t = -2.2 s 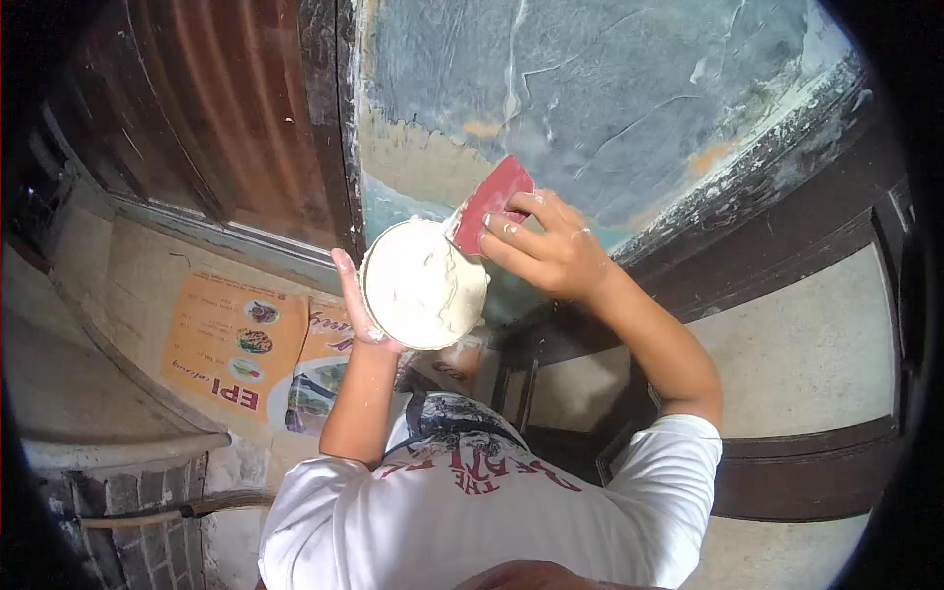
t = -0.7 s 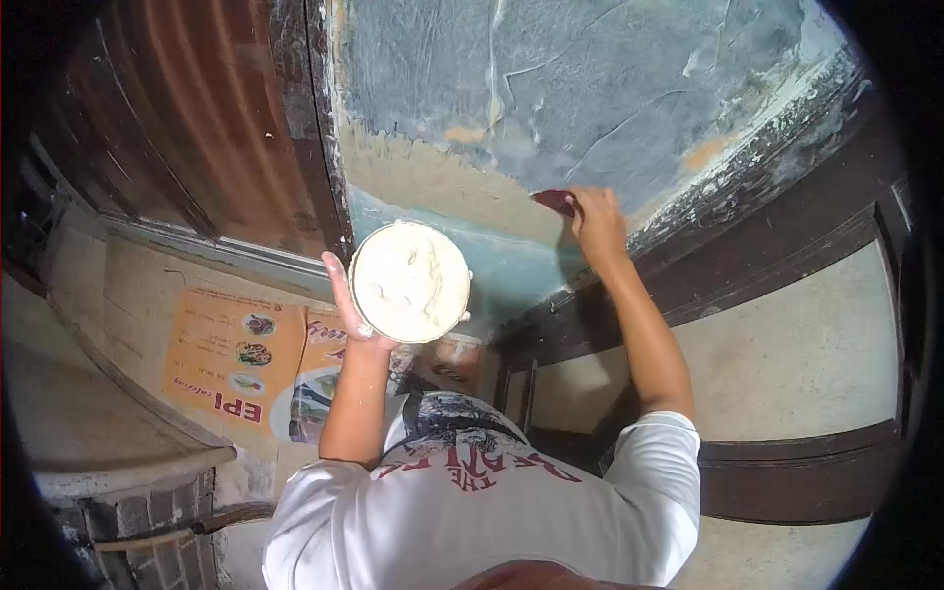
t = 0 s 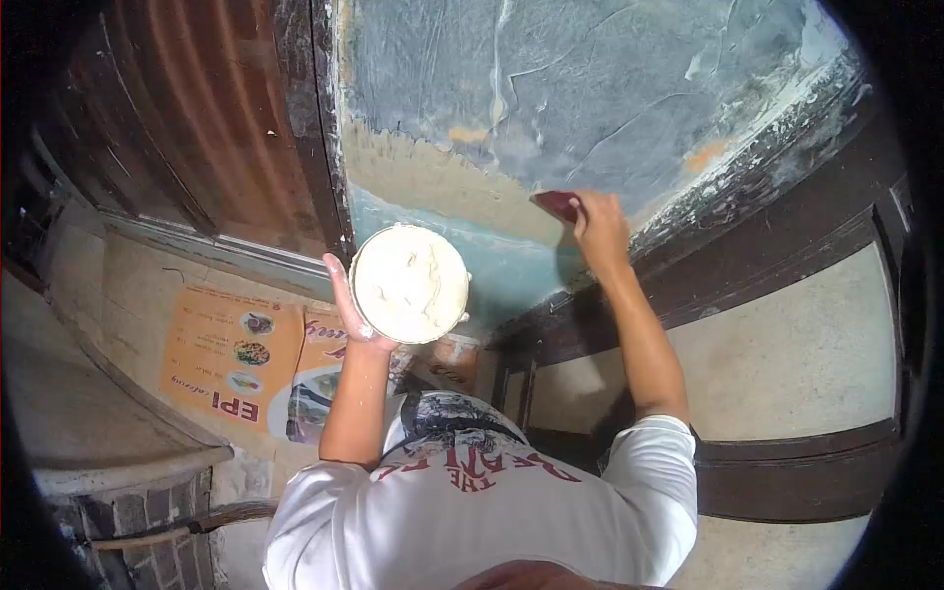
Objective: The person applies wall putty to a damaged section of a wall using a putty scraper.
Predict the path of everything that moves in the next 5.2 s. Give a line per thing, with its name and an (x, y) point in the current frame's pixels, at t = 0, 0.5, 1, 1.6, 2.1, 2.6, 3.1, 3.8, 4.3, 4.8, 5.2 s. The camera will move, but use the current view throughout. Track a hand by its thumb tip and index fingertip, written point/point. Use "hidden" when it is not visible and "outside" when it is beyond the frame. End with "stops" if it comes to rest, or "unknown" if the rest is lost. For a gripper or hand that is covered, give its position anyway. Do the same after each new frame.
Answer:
round tub of white putty: (410, 283) (404, 286) (405, 285) (409, 290) (409, 310) (417, 308) (425, 306) (429, 293) (426, 287) (421, 280) (417, 280)
red plastic putty scraper: (559, 205) (555, 209) (558, 215) (505, 238) (487, 238) (492, 244) (494, 248) (508, 257) (581, 207) (579, 204) (578, 200)
left hand: (321, 259)/(400, 227) (317, 262)/(392, 232) (317, 261)/(395, 234) (319, 262)/(400, 235) (316, 279)/(401, 251) unknown
right hand: (577, 202)/(575, 191) (572, 207)/(572, 197) (576, 212)/(575, 201) (545, 260)/(527, 247) (509, 291)/(492, 276) (501, 299)/(494, 278) (507, 302)/(494, 285) (522, 294)/(509, 278) (602, 211)/(602, 201) (599, 205)/(600, 195) (597, 202)/(598, 193)

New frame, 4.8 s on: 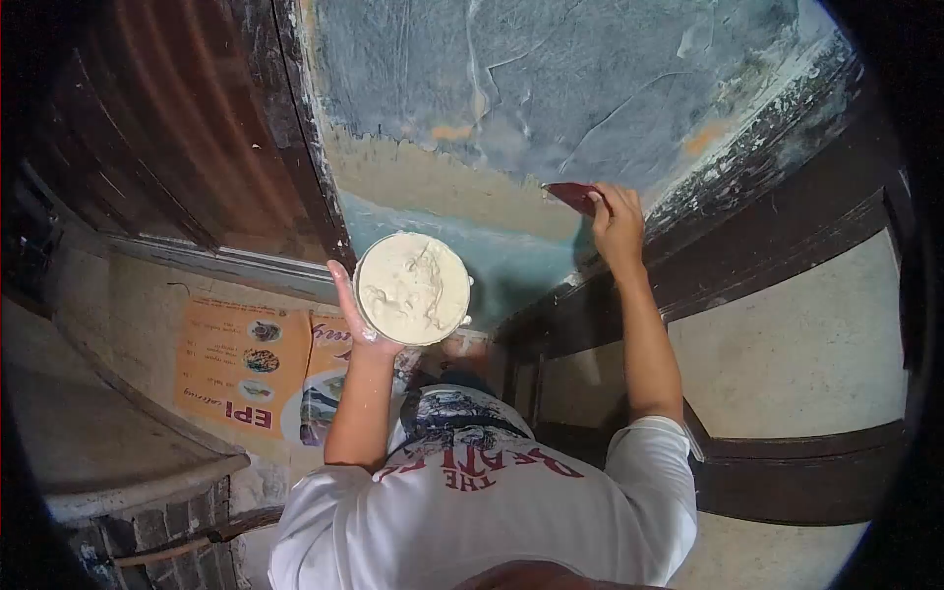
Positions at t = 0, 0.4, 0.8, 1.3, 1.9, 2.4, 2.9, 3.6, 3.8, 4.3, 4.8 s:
red plastic putty scraper: (574, 196) (572, 192) (572, 189) (574, 196) (568, 211) (573, 212) (572, 210) (590, 192) (528, 239) (492, 239) (489, 246)
left hand: (324, 267)/(400, 238) (321, 267)/(399, 236) (314, 271)/(384, 239) (314, 269)/(390, 239) (314, 272)/(385, 239) (311, 274)/(379, 243) (315, 275)/(383, 245) (315, 280)/(387, 248) (319, 276)/(394, 246) (314, 271)/(390, 241) (318, 271)/(400, 240)
right hand: (594, 196)/(595, 186) (592, 193)/(593, 184) (592, 189)/(592, 179) (594, 193)/(594, 183) (588, 207)/(589, 198) (591, 211)/(592, 201) (590, 208)/(592, 199) (614, 197)/(611, 186) (567, 249)/(554, 244) (504, 291)/(494, 278) (502, 299)/(491, 284)

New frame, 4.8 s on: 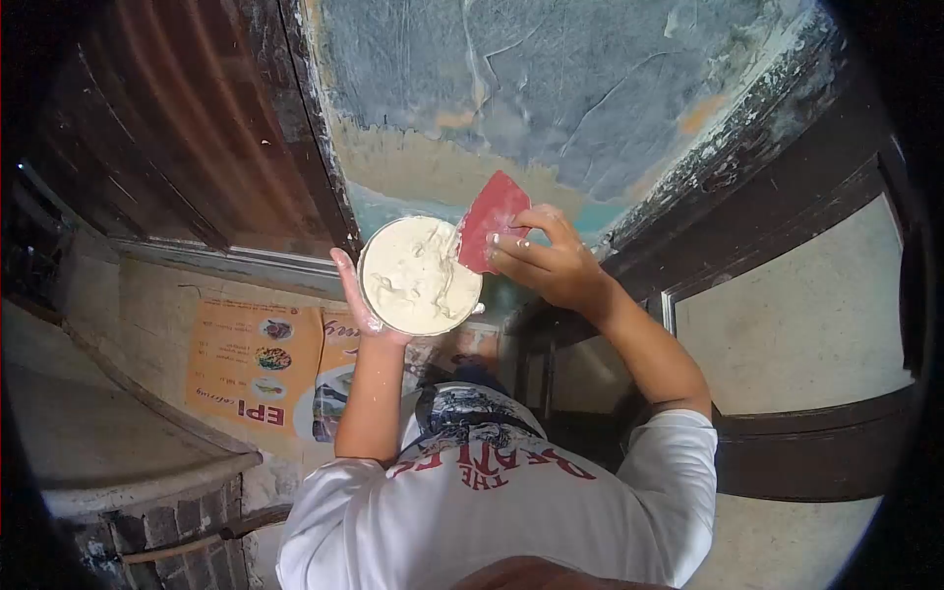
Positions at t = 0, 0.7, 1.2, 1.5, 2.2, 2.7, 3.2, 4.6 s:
round tub of white putty: (420, 274) (416, 276) (417, 270) (414, 274) (413, 272) (409, 278) (411, 277) (384, 209)
red plastic putty scraper: (493, 221) (595, 178) (588, 187) (585, 194) (596, 176) (592, 180) (592, 191) (484, 171)
left hand: (329, 253)/(408, 221) (331, 256)/(402, 227) (333, 248)/(405, 222) (329, 253)/(400, 226) (328, 253)/(398, 226) (326, 260)/(395, 231) (328, 258)/(397, 231) (288, 199)/(373, 157)
right hand: (508, 272)/(496, 257) (622, 190)/(617, 177) (608, 185)/(608, 175) (606, 190)/(606, 179) (614, 174)/(616, 165) (612, 177)/(613, 168) (614, 186)/(615, 178) (521, 225)/(501, 206)

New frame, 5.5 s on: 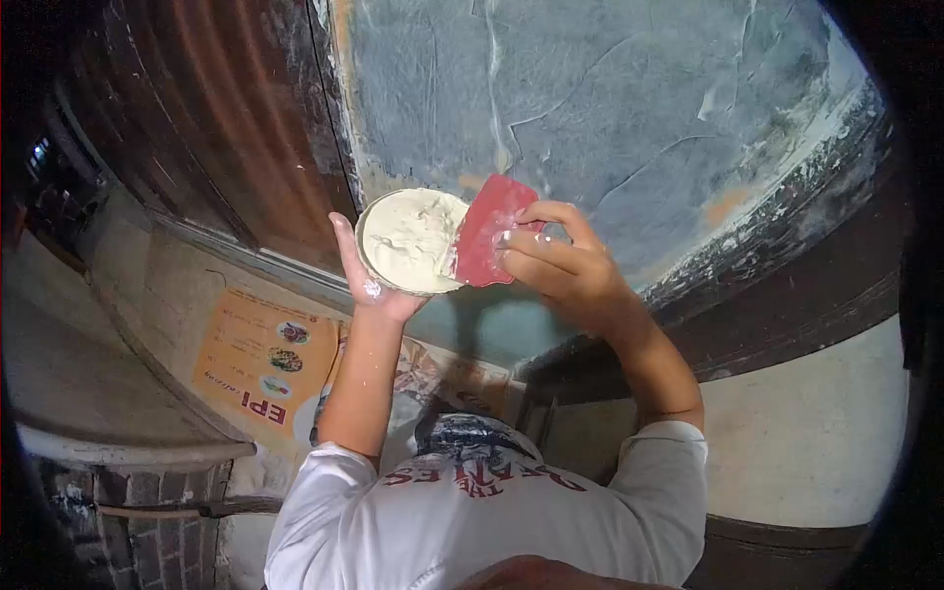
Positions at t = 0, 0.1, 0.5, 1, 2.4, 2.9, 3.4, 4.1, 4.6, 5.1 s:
round tub of white putty: (417, 240) (419, 240) (412, 242) (337, 224) (273, 229) (275, 233) stops
red plastic putty scraper: (494, 230) (495, 228) (494, 228) (394, 196) (364, 157) (360, 157) (357, 165) (361, 145) (363, 145) (359, 138)
left hand: (328, 217)/(417, 190) (330, 216)/(417, 189) (318, 224)/(406, 189) (257, 208)/(332, 172) (221, 227)/(266, 196) (220, 230)/(269, 202) stops
right hand: (520, 275)/(510, 259) (521, 270)/(512, 256) (534, 251)/(517, 240) (431, 219)/(403, 204) (377, 151)/(373, 141) (373, 150)/(370, 142) (369, 156)/(367, 148) (373, 138)/(375, 129) stops

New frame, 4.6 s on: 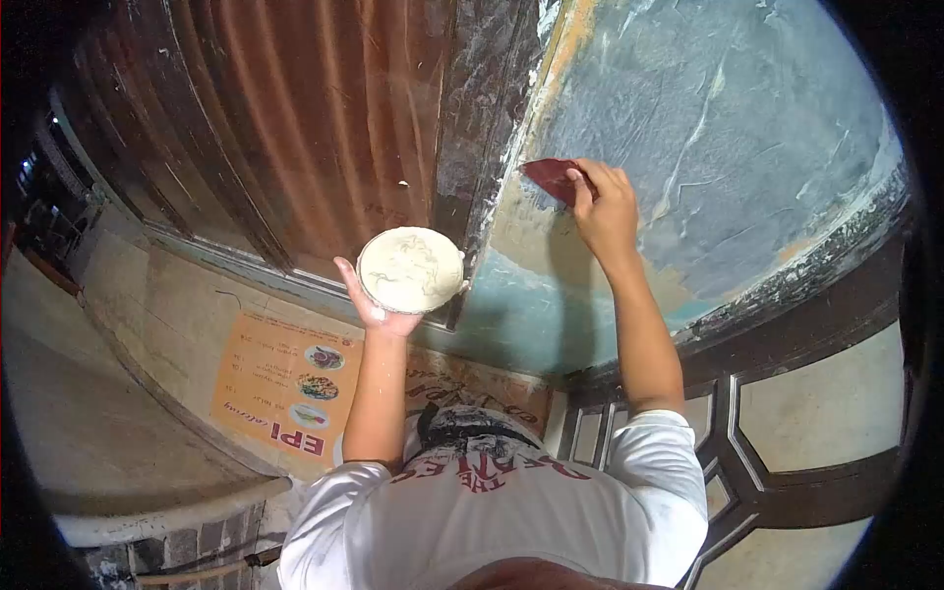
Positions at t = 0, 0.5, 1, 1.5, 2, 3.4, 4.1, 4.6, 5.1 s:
red plastic putty scraper: (553, 178) (558, 172) (563, 176) (565, 179) (578, 182) (517, 240) (567, 187) (568, 183) (558, 192)
right hand: (570, 177)/(569, 168) (575, 172)/(574, 164) (581, 176)/(580, 167) (582, 180)/(581, 171) (596, 184)/(595, 174) (555, 254)/(543, 239) (586, 187)/(587, 179) (590, 174)/(590, 164) (582, 181)/(583, 172)

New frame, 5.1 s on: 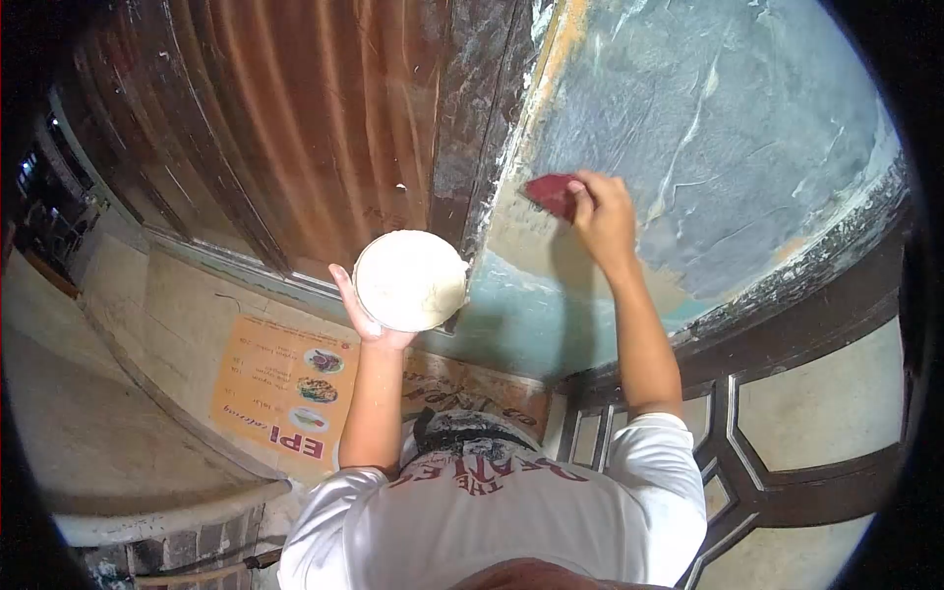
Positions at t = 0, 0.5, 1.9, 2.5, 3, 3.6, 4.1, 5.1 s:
round tub of white putty: (410, 280) (409, 281) (437, 265) (498, 258) (543, 264) (502, 283) (456, 294) (455, 313)
red plastic putty scraper: (553, 193) (538, 205) (551, 213) (611, 203) (635, 218) (610, 201) (580, 184) (567, 197)
left hand: (328, 271)/(393, 238) (329, 271)/(392, 240) (345, 245)/(426, 215) (395, 219)/(485, 192) (442, 228)/(537, 203) (411, 262)/(492, 231) (369, 285)/(435, 252) (369, 310)/(431, 272)
right hand: (577, 183)/(578, 174) (561, 195)/(561, 186) (596, 217)/(589, 202) (626, 258)/(623, 239) (647, 260)/(648, 243) (628, 203)/(630, 192) (595, 179)/(593, 170) (587, 190)/(586, 181)

